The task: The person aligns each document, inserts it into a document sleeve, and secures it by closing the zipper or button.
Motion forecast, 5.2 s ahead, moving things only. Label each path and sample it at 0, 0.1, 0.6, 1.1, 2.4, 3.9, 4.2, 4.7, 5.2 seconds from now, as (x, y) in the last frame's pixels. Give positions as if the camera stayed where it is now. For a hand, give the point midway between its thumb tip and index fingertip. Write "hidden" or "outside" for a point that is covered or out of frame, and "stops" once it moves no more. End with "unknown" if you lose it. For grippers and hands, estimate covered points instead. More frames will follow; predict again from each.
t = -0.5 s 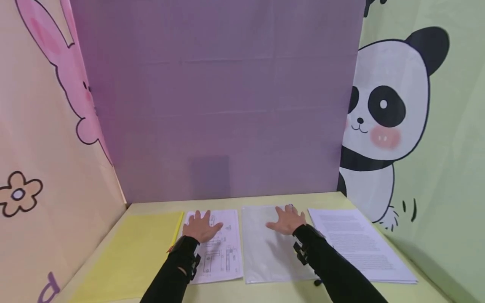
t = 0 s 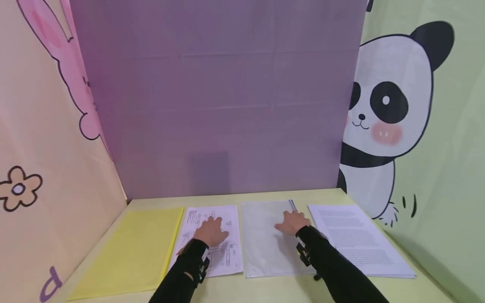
clear document sleeve with blue zipper: (273, 237) (273, 237) (273, 237) (274, 241) (246, 245) (233, 249) stops
left hand: (225, 226) (231, 229) (253, 243) (250, 246) (218, 244) (250, 268) (251, 269) (251, 268) (250, 273)
right hand: (282, 221) (287, 224) (295, 234) (298, 236) (276, 245) (264, 295) (260, 294) stops

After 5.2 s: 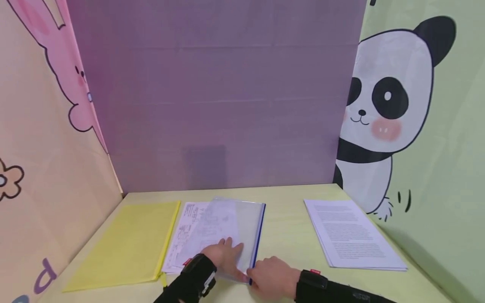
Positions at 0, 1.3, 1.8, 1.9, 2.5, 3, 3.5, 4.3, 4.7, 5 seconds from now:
clear document sleeve with blue zipper: (229, 238) (229, 238) (230, 238) (231, 237) (236, 237) (241, 238) stops
right hand: (253, 285) (254, 276) (255, 265) (255, 264) (251, 270) (249, 273) (257, 266) (259, 264) (262, 262) (264, 260)

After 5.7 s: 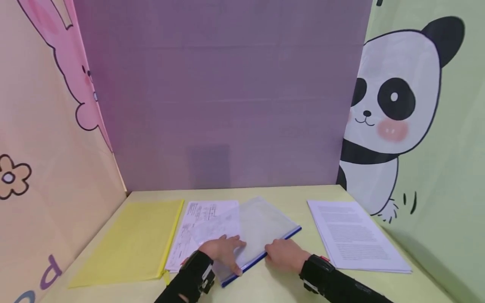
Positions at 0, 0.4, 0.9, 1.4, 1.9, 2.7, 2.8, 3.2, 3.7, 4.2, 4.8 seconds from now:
right hand: (272, 257) (276, 255) (278, 253) (280, 252) (284, 248) (285, 247) (286, 246) (287, 245) (288, 244) (292, 242) (294, 241)

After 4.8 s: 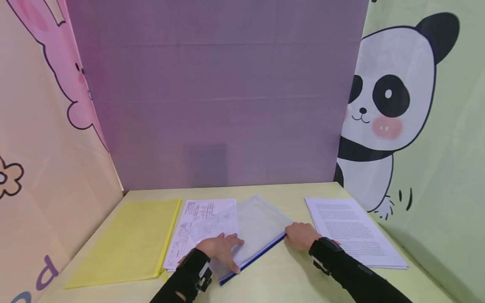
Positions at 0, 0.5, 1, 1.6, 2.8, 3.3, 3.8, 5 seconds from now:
right hand: (291, 238) (294, 236) (301, 230) (303, 229) (371, 240) (368, 243) stops

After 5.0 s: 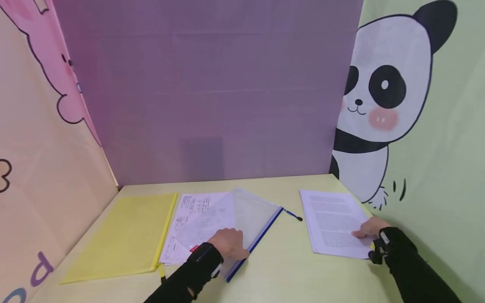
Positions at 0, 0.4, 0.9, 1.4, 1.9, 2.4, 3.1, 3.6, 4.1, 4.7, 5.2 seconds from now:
clear document sleeve with blue zipper: (230, 228) (230, 227) (229, 226) (228, 226) (225, 226) (221, 226) (218, 226) stops
stack of printed text pages: (337, 222) (337, 222) (337, 222) (335, 221) (328, 218) (322, 213) (301, 189) (284, 193) (277, 208) (275, 215) (271, 219)
left hand: (242, 250) (241, 250) (246, 253) (240, 253) (240, 245) (243, 244) (242, 237) (241, 233) (242, 234) stops
right hand: (361, 234) (361, 234) (362, 233) (362, 227) (352, 226) (344, 218) (319, 197) (300, 201) (293, 214) (291, 221) (289, 224)

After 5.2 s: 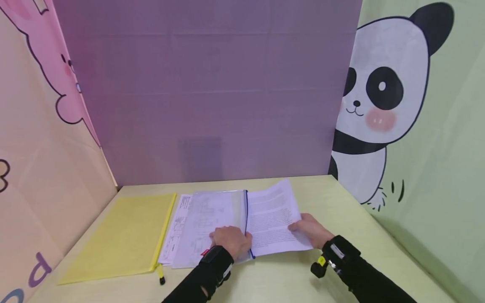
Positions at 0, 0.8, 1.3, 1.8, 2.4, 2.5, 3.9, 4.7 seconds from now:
stack of printed text pages: (271, 220) (262, 221) (261, 221) (260, 222) (255, 223) (253, 223) (245, 223) (241, 224)
right hand: (288, 225) (281, 225) (281, 225) (290, 229) (284, 228) (282, 228) (276, 231) (270, 232)

